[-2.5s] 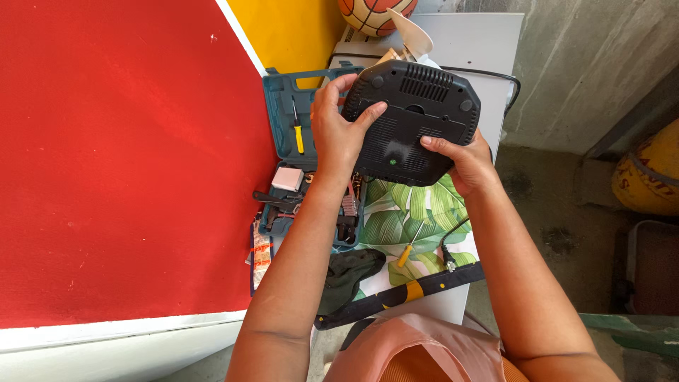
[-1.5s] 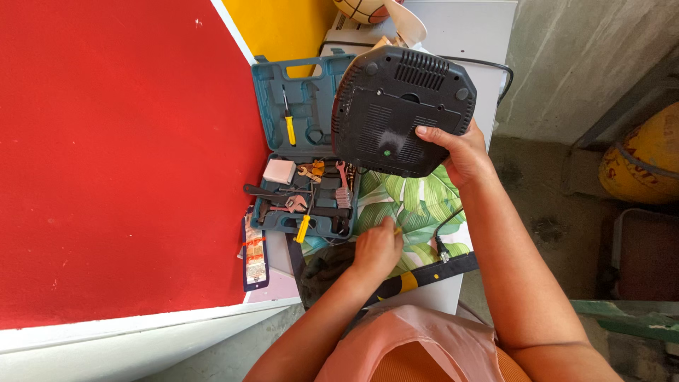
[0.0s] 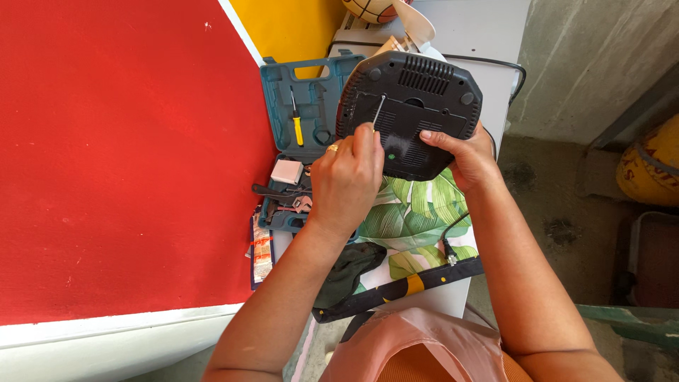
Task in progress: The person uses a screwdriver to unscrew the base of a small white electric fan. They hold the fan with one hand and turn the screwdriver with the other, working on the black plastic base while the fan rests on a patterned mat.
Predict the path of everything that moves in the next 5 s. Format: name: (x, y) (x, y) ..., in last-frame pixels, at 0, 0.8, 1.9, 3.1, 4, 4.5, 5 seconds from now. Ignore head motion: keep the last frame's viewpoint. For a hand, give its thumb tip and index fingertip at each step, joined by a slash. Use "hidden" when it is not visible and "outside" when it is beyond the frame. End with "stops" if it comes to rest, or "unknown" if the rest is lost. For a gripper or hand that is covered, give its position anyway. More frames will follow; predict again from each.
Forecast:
yellow-handled screwdriver: (376, 121) (368, 118) (367, 119) (365, 122) (359, 125) (359, 131) (363, 125)
left hand: (379, 138)/(369, 137) (363, 136)/(359, 138) (374, 135)/(363, 145) (369, 135)/(360, 146) (364, 132)/(354, 141) (362, 145)/(354, 151) (362, 149)/(357, 120)
right hand: (427, 136)/(443, 110) (422, 135)/(438, 110) (418, 136)/(434, 109) (416, 139)/(434, 110) (413, 143)/(432, 112) stops

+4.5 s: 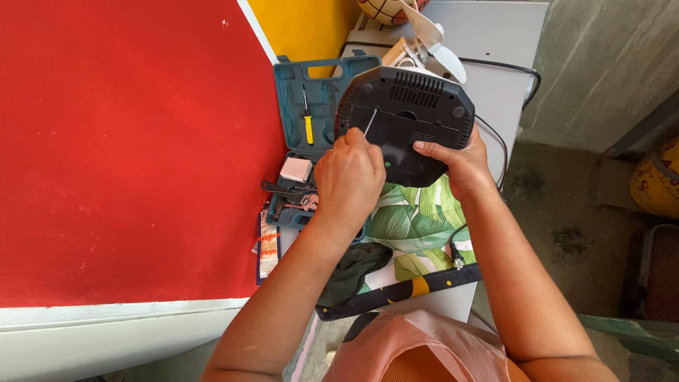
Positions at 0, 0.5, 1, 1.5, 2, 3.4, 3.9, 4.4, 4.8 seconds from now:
small white electric fan with black base: (406, 112) (410, 112) (409, 110) (396, 118) (395, 129) (405, 140) (397, 152) (378, 155) (365, 160)
yellow-handled screwdriver: (367, 131) (371, 124) (364, 128) (360, 134) (341, 155) (353, 162) (368, 199) (361, 205) (356, 202)
left hand: (369, 144)/(361, 150) (368, 149)/(365, 119) (357, 137)/(367, 129) (362, 153)/(358, 134) (340, 141)/(332, 149) (358, 158)/(346, 179) (372, 204)/(365, 218) (363, 208)/(364, 214) (356, 214)/(354, 203)
right hand: (419, 147)/(440, 116) (419, 148)/(444, 114) (419, 149)/(442, 116) (408, 160)/(427, 126) (407, 178)/(426, 143) (418, 187)/(434, 156) (415, 208)/(430, 170) (390, 186)/(386, 155) (386, 185)/(382, 154)

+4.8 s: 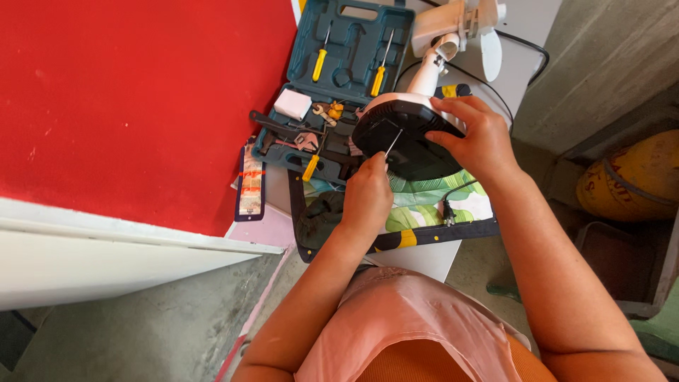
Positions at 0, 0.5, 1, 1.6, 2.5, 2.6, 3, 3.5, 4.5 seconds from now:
small white electric fan with black base: (417, 103) (412, 96) (420, 90) (422, 85) stops
yellow-handled screwdriver: (387, 153) (388, 159) (405, 143) (399, 144) (397, 142) (396, 139) (401, 150) (398, 137) (399, 135)
left hand: (386, 167)/(385, 154) (386, 160)/(399, 147) (407, 153)/(405, 144) (400, 147)/(401, 130) (395, 153)/(402, 143) (395, 146)/(404, 136) (399, 153)/(413, 149) (398, 149)/(397, 137) (396, 145)/(400, 138)
right hand: (429, 138)/(435, 100) (424, 137)/(431, 97) (435, 136)/(457, 94) (435, 131)/(453, 95) (476, 324)/(405, 267) (481, 326)/(407, 272) (433, 124)/(455, 75) (431, 131)/(452, 92) (431, 133)/(452, 89)

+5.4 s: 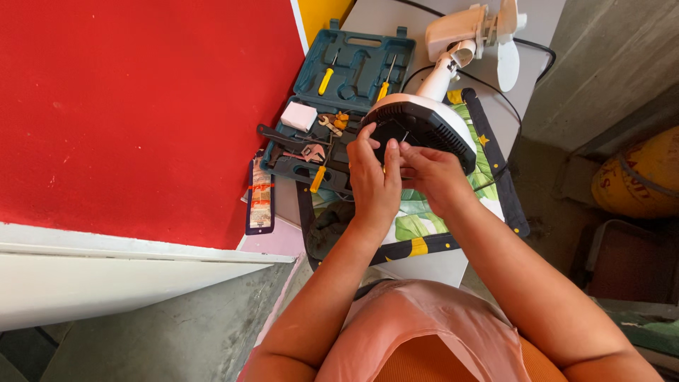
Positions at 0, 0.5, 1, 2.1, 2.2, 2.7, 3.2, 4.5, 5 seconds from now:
yellow-handled screwdriver: (396, 152) (393, 165) (389, 161) (396, 157) (398, 171) (392, 172) (392, 162) (388, 161) (389, 169)
left hand: (394, 142)/(373, 125) (382, 171)/(400, 176) (389, 172)/(383, 161) (393, 169)/(398, 162) (384, 157)/(405, 166) (395, 173)/(406, 167) (395, 169)/(399, 164) (388, 167)/(384, 153) (386, 178)/(402, 186)
right hand: (410, 149)/(402, 151) (404, 148)/(403, 150) (428, 132)/(434, 104) (427, 133)/(434, 107) (426, 134)/(433, 108) (425, 131)/(432, 105) (424, 131)/(433, 105) (399, 155)/(395, 144) (393, 155)/(395, 145)

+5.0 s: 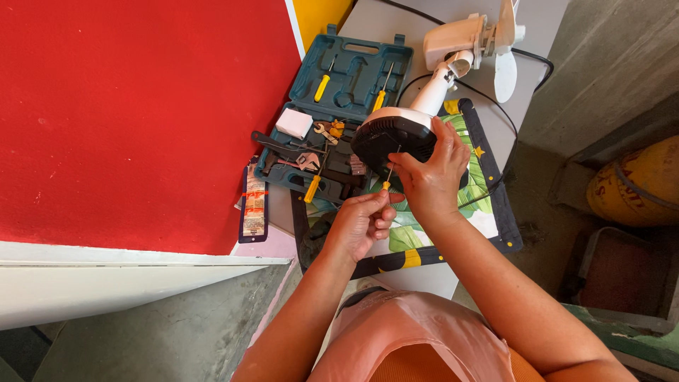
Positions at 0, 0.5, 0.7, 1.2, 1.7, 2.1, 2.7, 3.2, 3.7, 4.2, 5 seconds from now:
yellow-handled screwdriver: (387, 181) (385, 178) (386, 180) (379, 174) (393, 178) (383, 177) (388, 175) (380, 169) (386, 169) (395, 159) (394, 163)
left hand: (384, 190)/(400, 198) (388, 188)/(381, 181) (375, 186)/(394, 198) (375, 190)/(369, 181) (390, 194)/(400, 202) (385, 197)/(383, 191) (381, 187)/(398, 189) (378, 181)/(380, 175) (380, 175)/(385, 170) (391, 164)/(405, 170) (396, 168)/(413, 168)
right hand: (391, 167)/(394, 158) (391, 167)/(394, 155) (391, 164)/(396, 154) (398, 164)/(389, 153) (395, 163)/(395, 153) (416, 161)/(390, 150) (394, 154)/(393, 144) (429, 157)/(436, 121) (427, 159)/(439, 119) (431, 138)/(448, 121) (425, 140)/(443, 123)

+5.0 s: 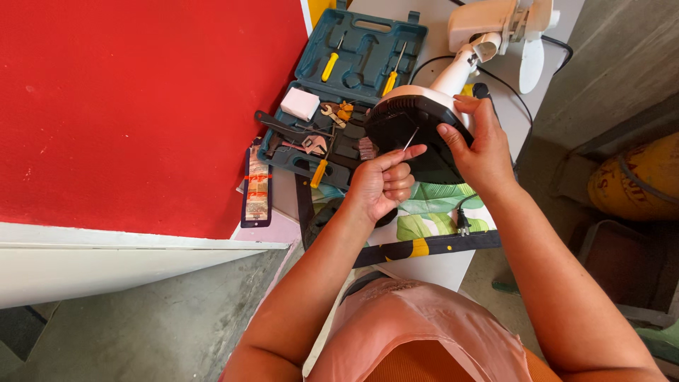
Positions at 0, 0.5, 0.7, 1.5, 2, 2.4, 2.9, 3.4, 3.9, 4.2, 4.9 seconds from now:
yellow-handled screwdriver: (405, 149) (410, 141) (395, 156) (400, 164) (394, 158) (399, 154) (400, 156) (402, 153) (400, 156) (403, 147) (396, 157)
left hand: (407, 154)/(426, 155) (402, 163)/(403, 138) (387, 135)/(386, 138) (386, 170)/(405, 173) (388, 166)/(399, 170) (394, 161)/(390, 147) (393, 154)/(410, 161) (404, 162)/(395, 167) (396, 151)/(417, 147) (398, 151)/(413, 150) (384, 148)/(411, 138)
right hand: (441, 125)/(461, 108) (443, 125)/(463, 105) (447, 142)/(464, 131) (451, 141)/(458, 145) (450, 122)/(460, 100) stops

